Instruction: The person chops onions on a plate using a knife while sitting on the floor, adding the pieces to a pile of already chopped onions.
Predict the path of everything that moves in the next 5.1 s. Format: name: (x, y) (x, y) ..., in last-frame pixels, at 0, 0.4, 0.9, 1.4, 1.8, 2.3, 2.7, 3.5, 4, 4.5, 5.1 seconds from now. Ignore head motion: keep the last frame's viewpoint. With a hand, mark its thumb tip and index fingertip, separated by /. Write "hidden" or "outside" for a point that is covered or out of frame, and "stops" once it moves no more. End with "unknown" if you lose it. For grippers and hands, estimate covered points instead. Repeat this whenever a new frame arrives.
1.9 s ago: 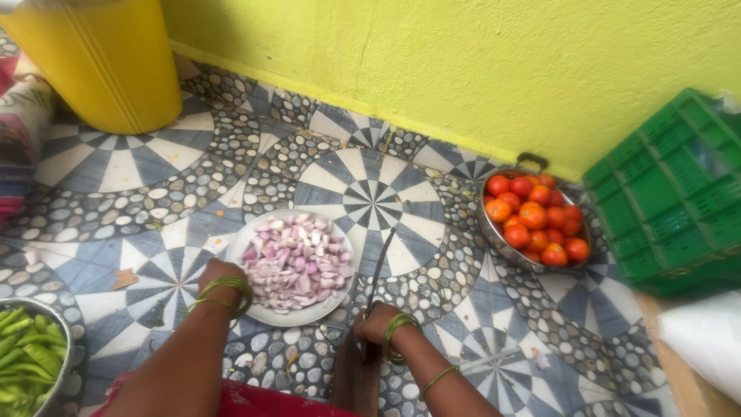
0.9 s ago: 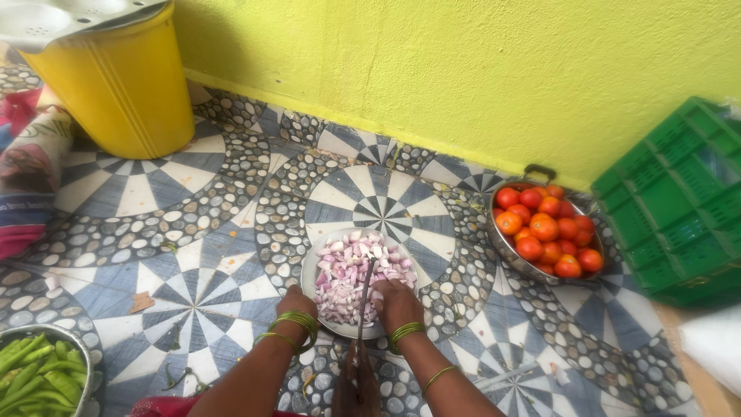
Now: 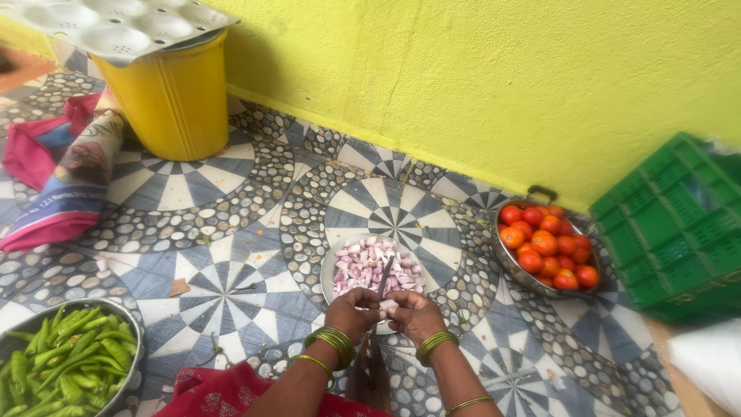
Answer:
left hand: (384, 315)/(378, 301) (382, 309)/(378, 304) (383, 303)/(379, 295) (384, 311)/(379, 301) (383, 311)/(377, 305) (382, 313)/(377, 306) (384, 304)/(381, 294) (382, 309)/(379, 301) (371, 313)/(370, 304) (352, 281)/(351, 281) (382, 289)/(380, 287)
right hand: (389, 306)/(387, 295) (386, 302)/(383, 296) (391, 297)/(388, 292) (389, 303)/(385, 298) (380, 307)/(380, 308) (384, 302)/(383, 299) (390, 297)/(388, 292) (386, 303)/(385, 300) (380, 316)/(378, 312) (393, 305)/(395, 299) (404, 297)/(402, 291)

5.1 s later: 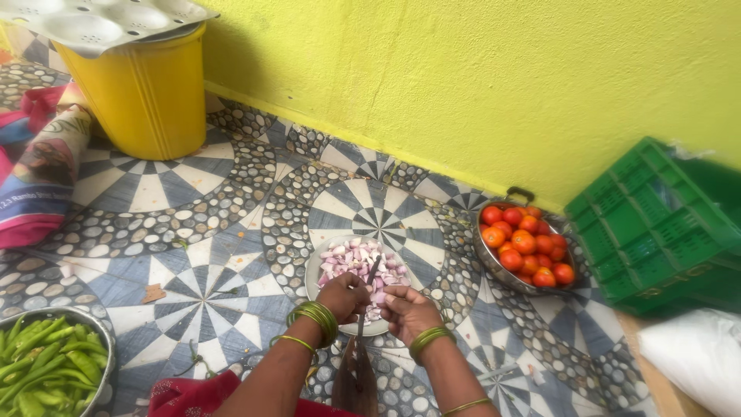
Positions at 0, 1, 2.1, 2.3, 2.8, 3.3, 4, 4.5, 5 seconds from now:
red onion piece: hidden hidden hidden hidden hidden hidden (396, 288) (369, 299) (370, 300)
left hand: (368, 291)/(366, 289) (370, 293)/(369, 290) (367, 296)/(365, 291) (368, 299)/(366, 293) (365, 299)/(363, 296) (350, 303)/(350, 303) (340, 288)/(340, 284) (367, 306)/(365, 295) (370, 302)/(366, 298)
right hand: (390, 298)/(388, 292) (377, 295)/(376, 298) (374, 306)/(377, 298) (378, 299)/(379, 295) (377, 297)/(376, 296) (372, 314)/(370, 308) (396, 290)/(398, 287) (375, 299)/(375, 292) (377, 296)/(372, 295)

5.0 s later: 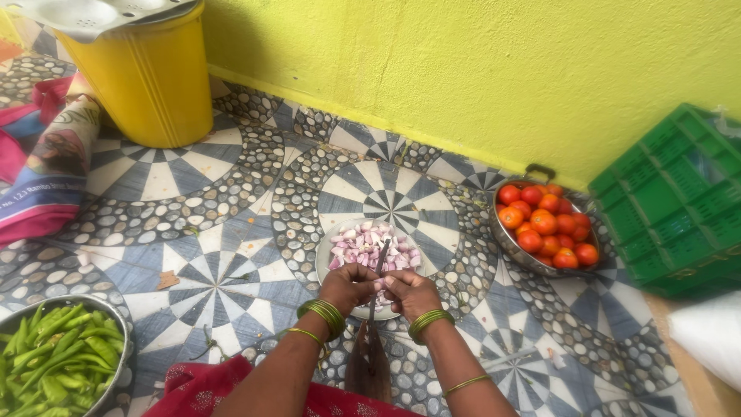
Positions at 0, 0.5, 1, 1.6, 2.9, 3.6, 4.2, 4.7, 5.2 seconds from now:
left hand: (380, 287)/(376, 283) (380, 287)/(376, 282) (380, 288)/(376, 281) (383, 291)/(375, 284) (381, 291)/(375, 288) (377, 284)/(378, 279) (360, 280)/(361, 275) (369, 198)/(356, 182) unknown
right hand: (387, 280)/(382, 279) (387, 283)/(383, 281) (386, 280)/(382, 281) (387, 284)/(383, 287) (381, 291)/(379, 292) (385, 284)/(385, 283) (379, 288)/(380, 288) (410, 271)/(414, 257) (412, 280)/(425, 274)

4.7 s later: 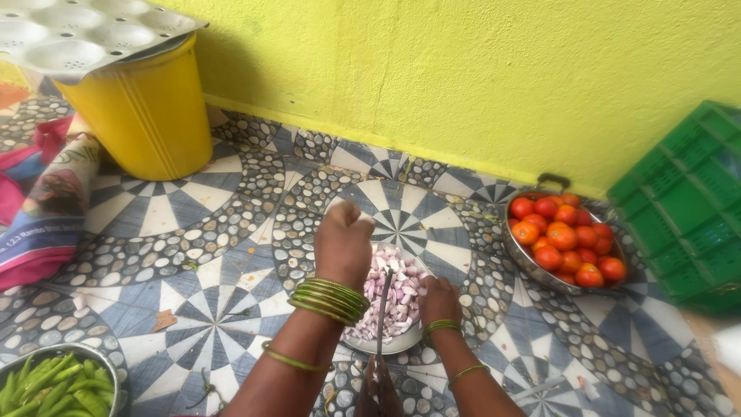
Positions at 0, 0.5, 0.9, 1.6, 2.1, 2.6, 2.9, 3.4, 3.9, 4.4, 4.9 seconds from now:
red onion piece: hidden (426, 309) (434, 287) (450, 312) (400, 324) (396, 316) (393, 322) (388, 312) (389, 321) (388, 326) (388, 313)
right hand: (419, 300)/(422, 285) (421, 309)/(435, 303) (418, 291)/(428, 286) (452, 315)/(451, 312) (409, 321)/(405, 317) (401, 314)/(398, 308) (396, 314)/(393, 311) (395, 307)/(393, 303) (394, 318)/(390, 316) (392, 318)/(389, 315) (394, 310)/(392, 305)

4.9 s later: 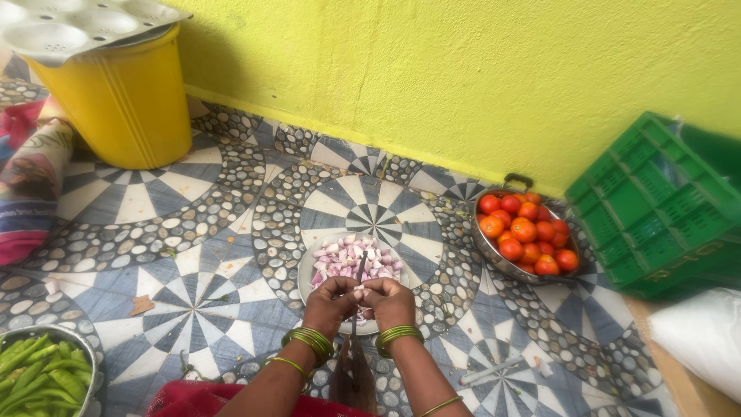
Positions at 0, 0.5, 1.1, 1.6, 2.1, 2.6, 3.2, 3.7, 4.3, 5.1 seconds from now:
left hand: (359, 292)/(357, 285) (352, 305)/(352, 299) (348, 283)/(350, 264) (350, 280)/(348, 274) (364, 290)/(360, 285) (362, 298)/(357, 294) (362, 292)/(359, 285) (364, 302)/(358, 298) (362, 304)/(358, 299) (360, 296)/(358, 291)
right hand: (364, 290)/(363, 286) (364, 303)/(363, 298) (379, 279)/(385, 272) (366, 290)/(368, 286) (369, 286)/(368, 283) (368, 295)/(366, 293) (368, 291)/(364, 287) (365, 302)/(364, 299) (365, 303)/(364, 300) (367, 294)/(365, 292)

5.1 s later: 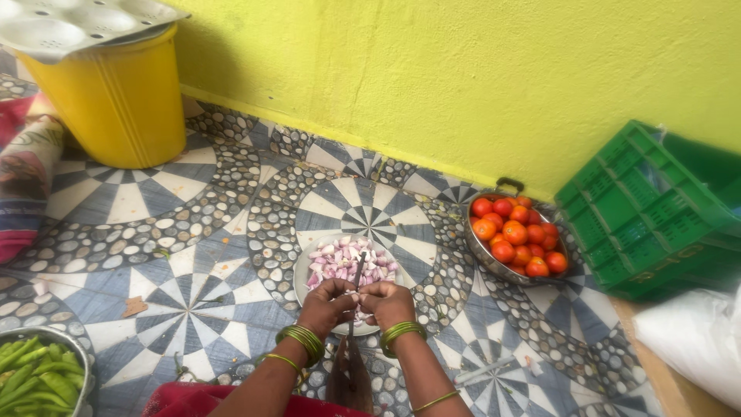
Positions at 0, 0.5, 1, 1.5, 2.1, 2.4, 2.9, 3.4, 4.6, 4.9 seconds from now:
red onion piece: (355, 297) (355, 317) hidden hidden hidden hidden hidden hidden hidden hidden
red onion piece: hidden hidden hidden hidden (364, 299) (357, 298) (358, 308) (355, 311) (356, 307) (357, 303)
left hand: (355, 298)/(353, 293) (353, 314)/(353, 311) (339, 302)/(342, 290) (335, 280)/(328, 271) (359, 302)/(356, 292) (356, 299)/(353, 295) (358, 309)/(352, 305) (357, 310)/(353, 305) (359, 308)/(355, 304) (358, 304)/(356, 299)
right hand: (362, 295)/(360, 293) (359, 314)/(359, 311) (378, 300)/(377, 284) (374, 298)/(376, 291) (374, 301)/(371, 293) (363, 297)/(361, 290) (362, 305)/(359, 301) (358, 309)/(357, 307) (362, 304)/(360, 302) (361, 303)/(360, 300)

